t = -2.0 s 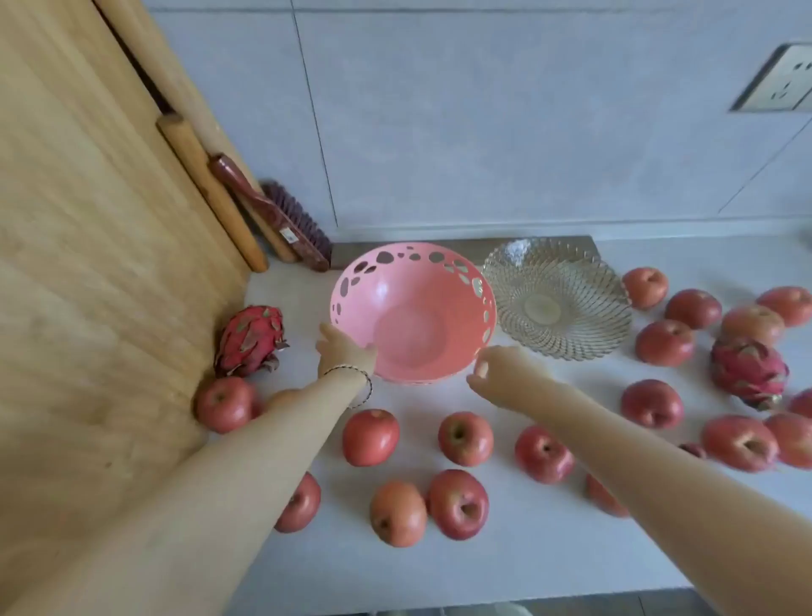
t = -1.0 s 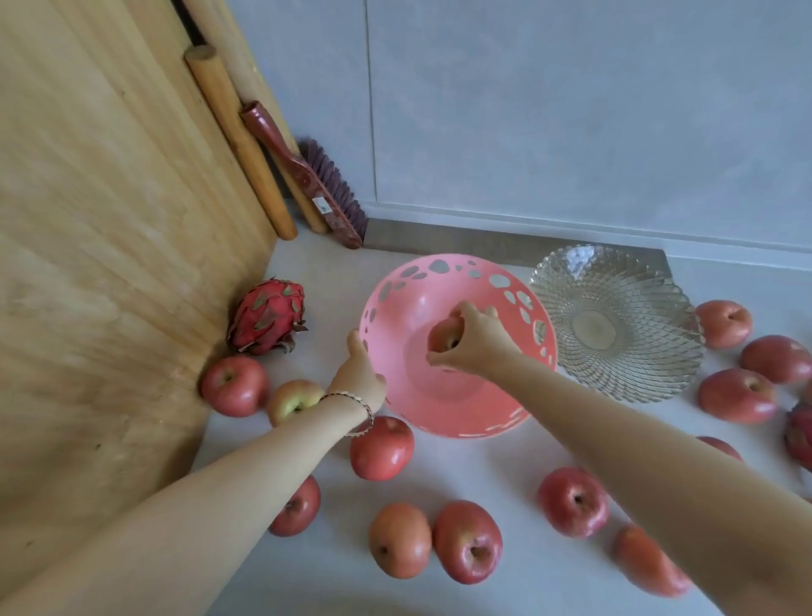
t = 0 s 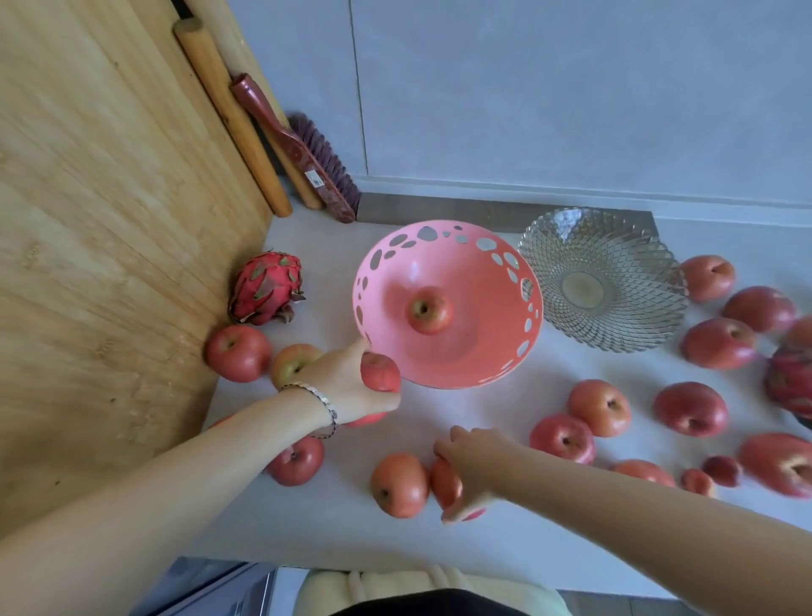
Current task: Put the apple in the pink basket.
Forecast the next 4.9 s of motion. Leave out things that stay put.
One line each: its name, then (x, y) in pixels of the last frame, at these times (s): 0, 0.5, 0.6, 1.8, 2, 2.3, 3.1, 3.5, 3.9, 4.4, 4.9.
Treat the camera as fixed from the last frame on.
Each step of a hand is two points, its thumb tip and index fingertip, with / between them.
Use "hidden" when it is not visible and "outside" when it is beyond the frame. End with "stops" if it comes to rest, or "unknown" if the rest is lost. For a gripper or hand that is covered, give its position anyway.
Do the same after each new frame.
pink perforated basket: (447, 304) (447, 304) (447, 304) (447, 304) (447, 304) (447, 304) (447, 304) (450, 307) (451, 333) (450, 371) (450, 371)
red apple with yellow top: (429, 310) (429, 310) (429, 310) (427, 309) (428, 308) (421, 295) (414, 341) stops
small red apple: (374, 381) (388, 300) (401, 299) (469, 341) stops
large red apple: (454, 486) (478, 326) (479, 296) (457, 325) (472, 325) (466, 329) (479, 341) (479, 341) (479, 341) (472, 395) (465, 396)
orange-red apple: (400, 484) (400, 484) (400, 484) (400, 484) (400, 484) (400, 484) (400, 484) (432, 483) (411, 434) (426, 401) (426, 399)
left hand: (399, 393)/(376, 356) (412, 329)/(388, 277) (417, 329)/(400, 289) (447, 334)/(444, 292) (438, 337)/(425, 280) (421, 321)/(425, 271) (378, 366)/(388, 346) (438, 508)/(434, 458) (420, 444)/(425, 404) (431, 426)/(420, 382) (436, 420)/(412, 381)
right hand: (447, 519)/(441, 454) (471, 359)/(471, 297) (473, 330)/(471, 269) (456, 358)/(443, 293) (469, 355)/(470, 296) (456, 356)/(474, 306) (433, 389)/(433, 377) (448, 390)/(438, 383) (450, 426)/(439, 422) (468, 432)/(467, 379) (442, 407)/(438, 370)

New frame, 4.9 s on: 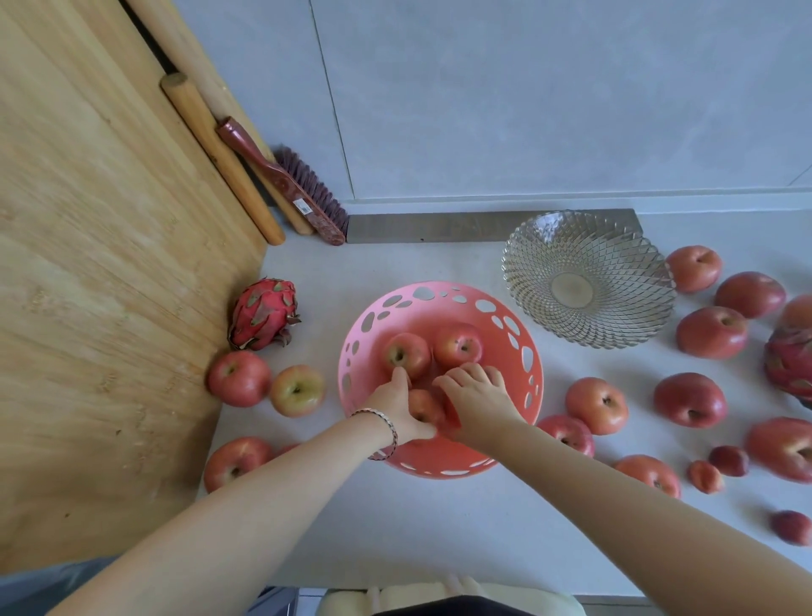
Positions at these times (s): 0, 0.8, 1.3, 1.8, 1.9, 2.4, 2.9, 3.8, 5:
orange-red apple: (422, 409) (416, 405) (411, 403) stops
yellow-green apple: (297, 390) (297, 390) (297, 390) (311, 379) (309, 387) (291, 346) (325, 336) (383, 362) (375, 376)
red apple: (287, 450) (287, 450) (287, 450) (287, 450) (287, 450) (290, 475) (406, 369) (440, 314) (430, 310)
left hand: (433, 429)/(408, 392) (416, 424)/(382, 340) (418, 429)/(390, 334) (314, 380)/(313, 339) (306, 411)/(308, 360) (296, 354)/(274, 322) (342, 357)/(316, 309) (396, 387)/(387, 329) (343, 367)/(336, 350)
right hand: (439, 416)/(433, 380) (449, 425)/(479, 326) (451, 412)/(473, 324) (398, 400)/(395, 363) (368, 408)/(360, 382) (293, 509)/(288, 439) (386, 407)/(391, 324) (417, 338)/(431, 309) (375, 406)/(385, 351)

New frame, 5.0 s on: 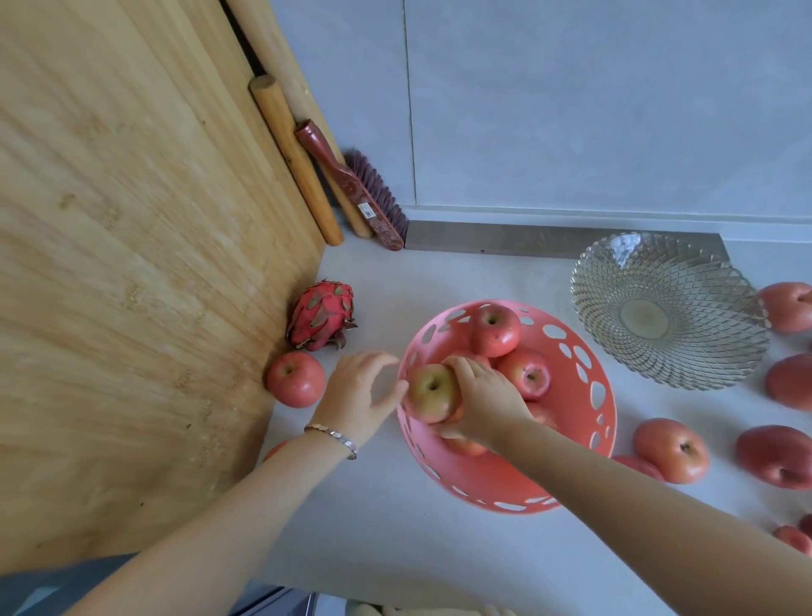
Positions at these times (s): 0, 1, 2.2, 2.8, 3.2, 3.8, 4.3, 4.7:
red apple: (495, 330) (490, 329) (506, 327) stops
red apple: (294, 378) (436, 329) (460, 328) stops
large streaked red apple: (274, 452) hidden hidden (299, 455) (430, 431) (510, 468) (491, 467) (496, 473)
left hand: (403, 383)/(395, 363) (457, 361)/(440, 296) (476, 356)/(458, 291) (325, 469)/(300, 428) (445, 377)/(445, 388) (445, 426)/(451, 422) (449, 439)/(460, 439) (473, 445)/(482, 446)
right hand: (431, 425)/(443, 368) (478, 353)/(492, 293) (503, 367)/(519, 292) (435, 434)/(407, 409) (414, 482)/(407, 369) (492, 508)/(491, 426) (476, 459)/(489, 424) (492, 444)/(498, 435)

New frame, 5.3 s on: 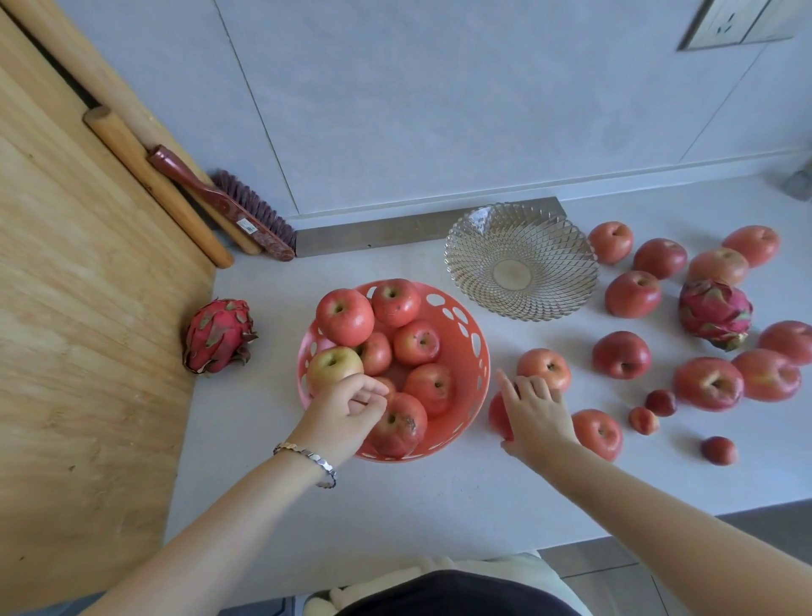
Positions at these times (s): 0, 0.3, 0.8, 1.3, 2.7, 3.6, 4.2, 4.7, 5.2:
pink perforated basket: (393, 370) (393, 370) (393, 370) (393, 370) (393, 370) (393, 370) (393, 370) (376, 372) (361, 374)
large streaked red apple: (396, 423) (397, 424) (402, 420) (405, 417) (354, 416) (363, 411) (296, 369) stops
dark pinkish-red apple: (510, 414) (522, 383) (445, 341) (451, 341) (451, 341) (451, 341) (451, 341) (451, 341) (408, 407)
orange-red apple: (543, 371) (543, 371) (543, 371) (538, 369) (404, 419) (411, 420) (409, 413) (358, 412) (303, 410)
large light red apple: (595, 434) (595, 434) (595, 434) (595, 434) (595, 434) (595, 434) (587, 438) (510, 363) (460, 358)
left hand: (386, 396)/(394, 395) (389, 409)/(394, 396) (415, 433)/(413, 392) (421, 434)/(418, 392) (374, 456)/(378, 379) (381, 486)/(360, 418) (471, 434)/(458, 403) unknown
right hand: (499, 438)/(501, 361) (508, 414)/(514, 345) (430, 367)/(443, 317) (516, 388)/(538, 343) (395, 460)/(392, 396) (398, 459)/(391, 382) (565, 453)/(566, 410) (481, 366)/(501, 328) (437, 363)/(455, 325)

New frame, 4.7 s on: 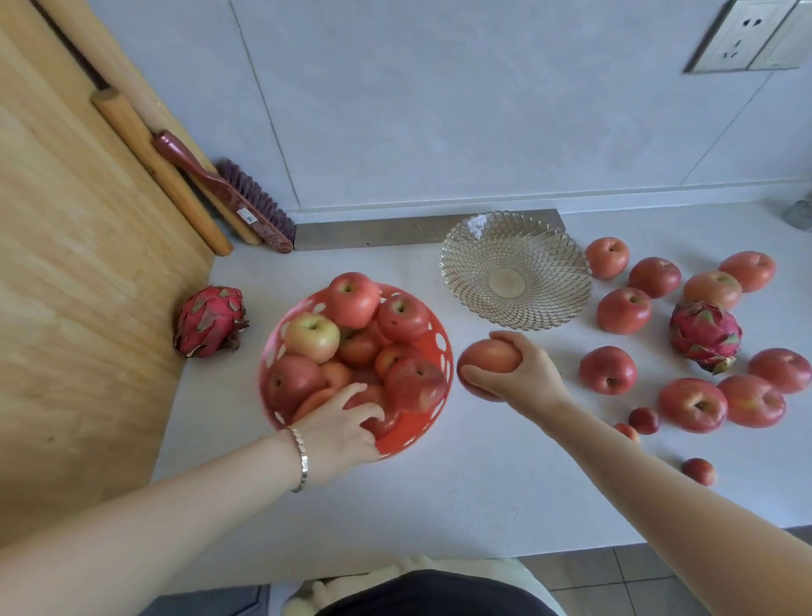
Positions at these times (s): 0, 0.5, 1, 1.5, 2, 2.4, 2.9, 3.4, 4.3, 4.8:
dark pinkish-red apple: (416, 382) (387, 405) (372, 421) (358, 427) (358, 425) (357, 425) (350, 417) stops
orange-red apple: (340, 406) (285, 400) stops
large light red apple: (490, 367) (440, 358) (445, 370) (398, 382) (396, 388) stops
small orange-red plum: (627, 433) (627, 433) (627, 433) (627, 433) (627, 433) (627, 433) (628, 435) (630, 437) (577, 395) (343, 388)
small dark red plum: (643, 420) (643, 420) (643, 420) (643, 420) (643, 420) (643, 420) (643, 420) (643, 420) (476, 379) (350, 348)
small red plum: (698, 471) (698, 471) (698, 471) (698, 471) (698, 471) (698, 471) (698, 471) (686, 463) (664, 385) (459, 348)
right hand: (463, 369)/(486, 333) (419, 363)/(441, 327) (423, 392)/(451, 326) (376, 402)/(391, 355) (383, 412)/(408, 368) (383, 407)/(414, 356) (604, 398)/(610, 387) (682, 469)/(678, 461) (645, 387)/(642, 380) (445, 360)/(453, 332)

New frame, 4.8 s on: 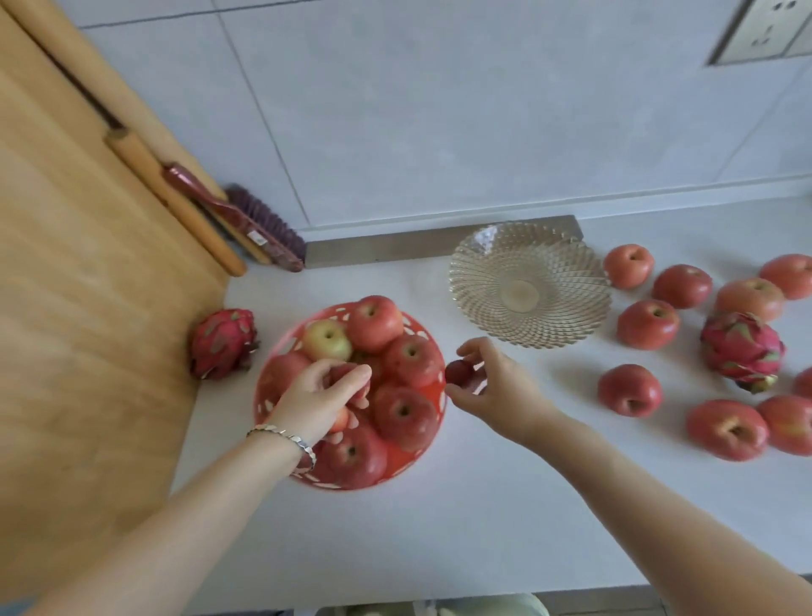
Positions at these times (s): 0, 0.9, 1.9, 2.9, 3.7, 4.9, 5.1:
small orange-red plum: (337, 419) (321, 434) (276, 404) hidden (313, 394) hidden hidden
small red plum: (459, 373) hidden (426, 384) stops
red dragon fruit: (223, 343) (223, 343) (223, 343) (223, 343) (230, 331) (351, 371) (336, 369)
left hand: (367, 366)/(363, 379) (366, 383)/(356, 394) (279, 392)/(282, 370) (341, 383)/(342, 383) (255, 359)/(208, 315) (359, 406)/(367, 334) (337, 370)/(317, 320)
right hand: (444, 387)/(453, 356) (352, 411)/(337, 359) (350, 387)/(343, 384) (371, 389)/(365, 382) (362, 364)/(354, 364) (404, 376)/(393, 368) (429, 369)/(446, 341)

